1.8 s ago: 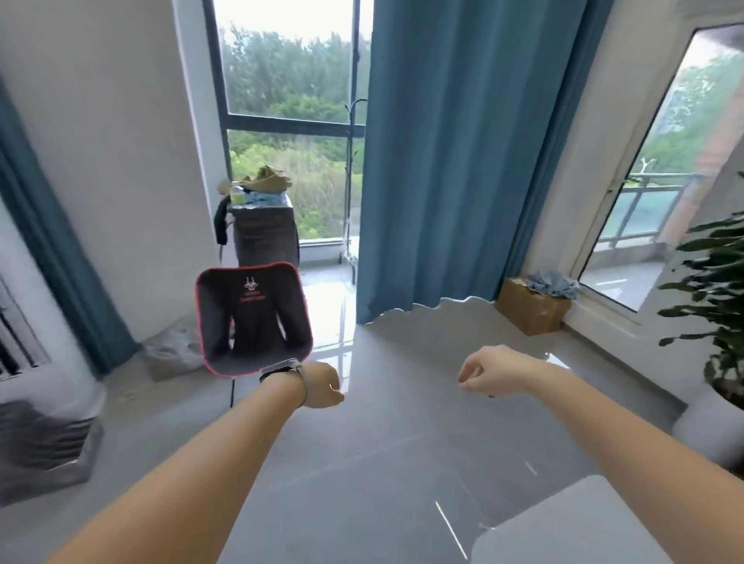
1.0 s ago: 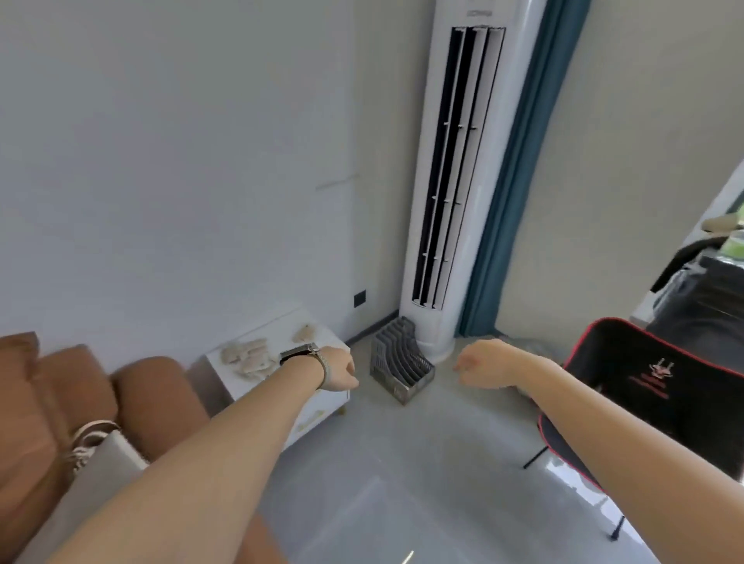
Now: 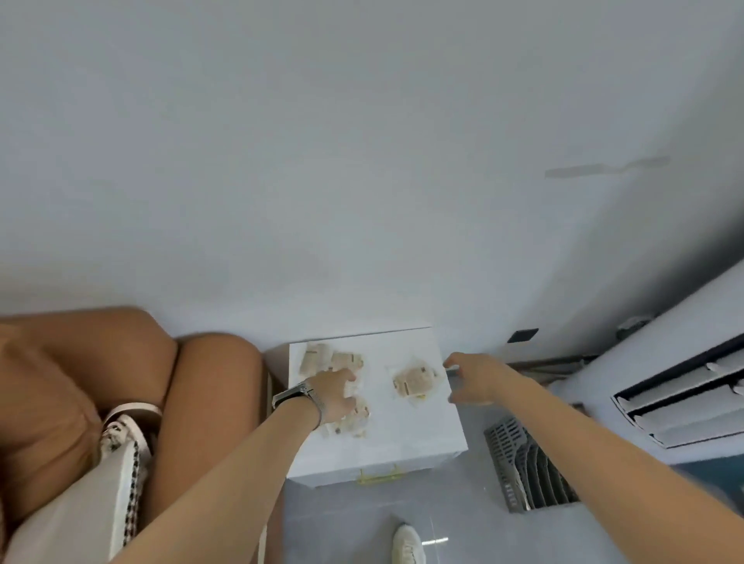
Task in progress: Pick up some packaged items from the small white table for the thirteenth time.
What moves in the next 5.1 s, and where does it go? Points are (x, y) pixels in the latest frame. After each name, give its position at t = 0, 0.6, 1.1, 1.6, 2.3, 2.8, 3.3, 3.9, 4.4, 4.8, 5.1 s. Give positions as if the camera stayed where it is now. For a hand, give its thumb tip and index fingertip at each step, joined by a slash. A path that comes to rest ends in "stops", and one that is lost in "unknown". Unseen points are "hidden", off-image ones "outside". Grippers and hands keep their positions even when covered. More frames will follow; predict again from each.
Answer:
bunch of packets with yellow patterned front: (415, 381) (415, 381) (407, 383) (408, 381) (415, 378) (405, 379) (340, 391) (302, 396) (291, 392) (283, 392) (280, 391)
bunch of beige printed packets: (334, 359) (334, 359) (334, 359) (334, 359) (334, 359) (334, 359) (334, 359) (344, 369) (356, 354) (308, 363) (306, 364)
left hand: (353, 396)/(354, 376) (377, 417)/(377, 408) (388, 411)/(389, 406) (409, 390)/(396, 391) (391, 401)/(387, 397) (386, 379)/(385, 385) (343, 389)/(342, 384) (307, 392)/(305, 390) (294, 386)/(292, 386) (288, 389)/(286, 385) (283, 387)/(280, 383)
right hand: (448, 398)/(443, 364) (418, 387)/(415, 367) (412, 393)/(409, 366) (412, 373)/(415, 374) (421, 390)/(420, 354) (411, 379)/(410, 385) (370, 367)/(372, 359) (344, 385)/(353, 357) (353, 347)/(354, 353) (300, 362)/(315, 362) (302, 363)/(315, 357)

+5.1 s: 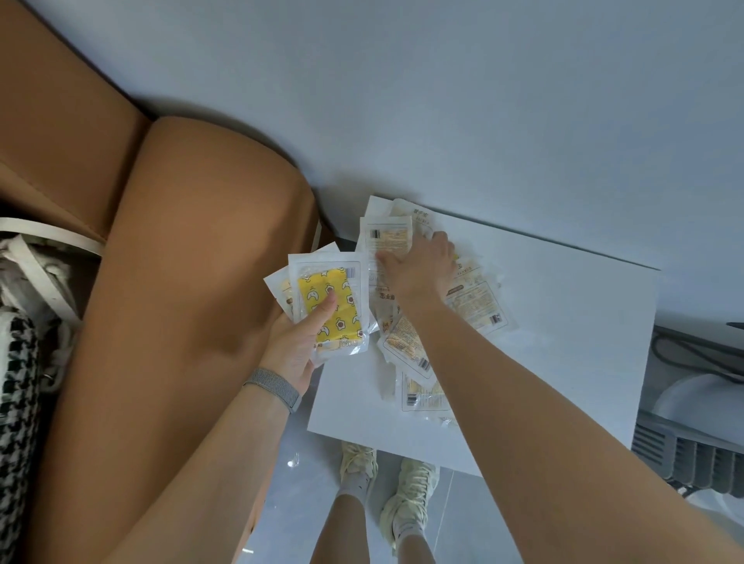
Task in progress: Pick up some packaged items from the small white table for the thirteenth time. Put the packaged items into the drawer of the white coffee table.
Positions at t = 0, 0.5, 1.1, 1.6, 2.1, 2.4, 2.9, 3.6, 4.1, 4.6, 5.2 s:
bunch of packets with yellow patterned front: (329, 303) (301, 314) hidden hidden hidden hidden hidden hidden hidden outside outside
bunch of beige printed packets: (389, 248) (467, 291) hidden hidden hidden hidden hidden hidden hidden outside outside
left hand: (337, 296)/(333, 282) (313, 305)/(308, 290) unknown
right hand: (383, 247)/(409, 241) (457, 278)/(456, 267) unknown

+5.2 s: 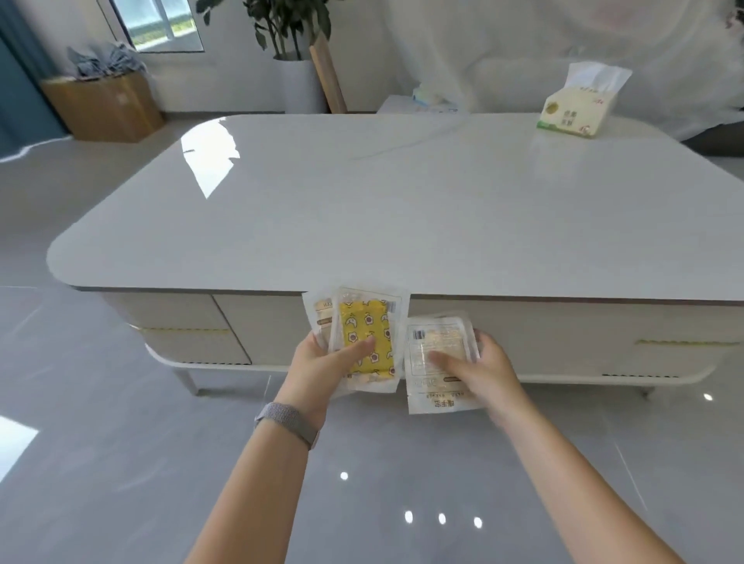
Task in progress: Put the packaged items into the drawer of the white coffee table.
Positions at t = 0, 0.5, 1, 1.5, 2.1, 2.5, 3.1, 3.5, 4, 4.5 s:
bunch of packets with yellow patterned front: (366, 337) (364, 316) (383, 339) (379, 332) (365, 331) (363, 344) (365, 358) (398, 363) (395, 381) (351, 386)
bunch of beige printed packets: (442, 364) (436, 392) (441, 407) (488, 469) (507, 364) (535, 401) (555, 378) (563, 386) stops
white coffee table drawer: (407, 335) (407, 335) (429, 340) (438, 376) (442, 393) (443, 451) (447, 491) stops
left hand: (376, 345)/(367, 326) (375, 323)/(367, 307) (395, 348)/(383, 323) (393, 341)/(382, 315) (377, 336)/(366, 311) (374, 349)/(365, 326) (377, 360)/(369, 347) (411, 370)/(404, 355) (423, 430)/(382, 440) (410, 453)/(376, 433)
right hand: (426, 358)/(446, 339) (424, 393)/(430, 347) (428, 406)/(431, 348) (474, 475)/(440, 393) (483, 363)/(487, 338) (515, 398)/(491, 376) (541, 367)/(575, 358) (407, 342)/(406, 358) (389, 369)/(410, 368) (384, 393)/(383, 373)

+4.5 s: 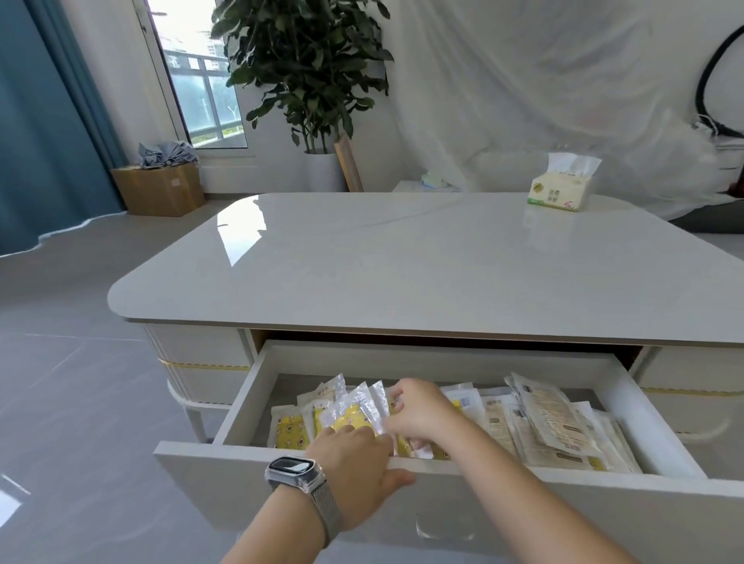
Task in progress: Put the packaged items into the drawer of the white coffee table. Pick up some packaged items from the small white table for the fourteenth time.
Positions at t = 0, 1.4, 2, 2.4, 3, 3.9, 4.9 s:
white coffee table drawer: (444, 517) (434, 383) (431, 373) (431, 373) (431, 373) hidden hidden
left hand: (411, 469)/(380, 456) (375, 366)/(359, 313) (370, 360)/(359, 314) (298, 277)/(294, 240) unknown
right hand: (389, 423)/(389, 406) (491, 381)/(518, 324) (490, 339)/(520, 330) (458, 241)/(468, 235) outside unknown

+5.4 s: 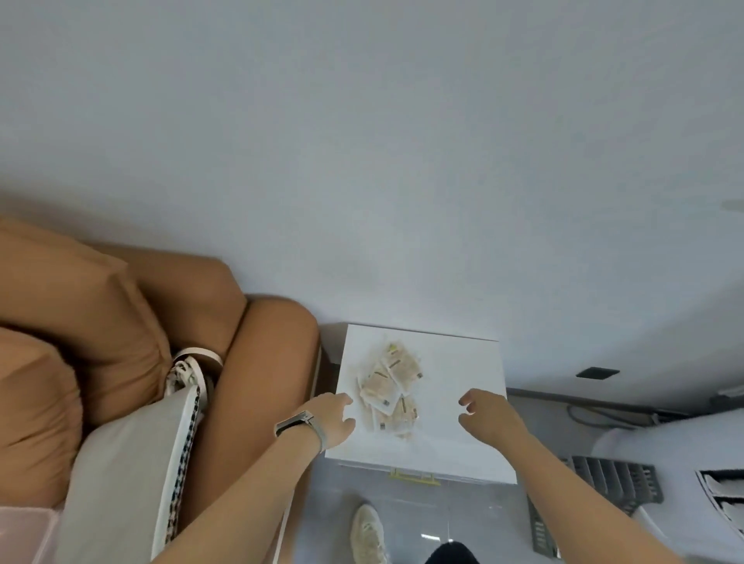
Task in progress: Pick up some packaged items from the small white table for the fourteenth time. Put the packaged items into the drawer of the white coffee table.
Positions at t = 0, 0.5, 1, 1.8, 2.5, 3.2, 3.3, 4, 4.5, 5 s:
bunch of beige printed packets: (388, 379) (388, 379) (403, 368) (370, 399) (346, 409) (343, 416) (339, 417) (347, 429) (336, 423) (248, 469)
bunch of packets with yellow patterned front: (394, 349) (394, 349) (394, 349) (394, 349) (400, 356) (388, 388) (393, 389) (392, 389) (408, 366) (331, 395)
left hand: (354, 413)/(351, 392) (375, 391)/(369, 380) (381, 381)/(371, 377) (372, 381)/(371, 378) (346, 388)/(346, 389) (340, 393)/(341, 395) (338, 395)/(337, 397) (345, 406)/(345, 406) (336, 402)/(336, 402) (242, 464)/(240, 452)
right hand: (465, 414)/(458, 401) (400, 357)/(416, 346) (401, 362)/(402, 363) (383, 385)/(408, 371) (399, 361)/(405, 339) (392, 391)/(381, 364) (393, 392)/(384, 366) (400, 399)/(400, 374) (404, 364)/(405, 360) (322, 391)/(321, 384)

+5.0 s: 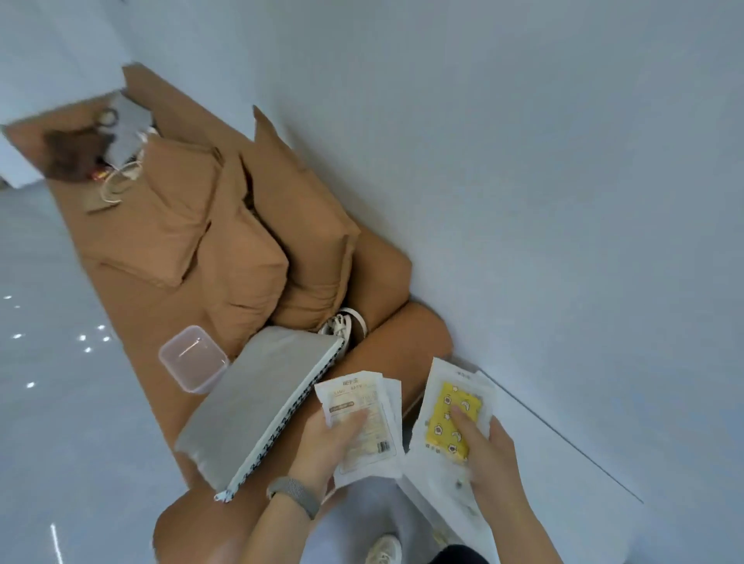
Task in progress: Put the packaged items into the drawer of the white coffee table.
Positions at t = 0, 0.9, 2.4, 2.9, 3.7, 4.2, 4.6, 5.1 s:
bunch of beige printed packets: (362, 424) outside outside outside outside outside outside outside
bunch of packets with yellow patterned front: (453, 419) outside outside outside outside outside outside outside
left hand: (367, 418)/(367, 409) outside outside outside outside outside outside outside
right hand: (449, 410)/(450, 404) outside outside outside outside outside outside outside

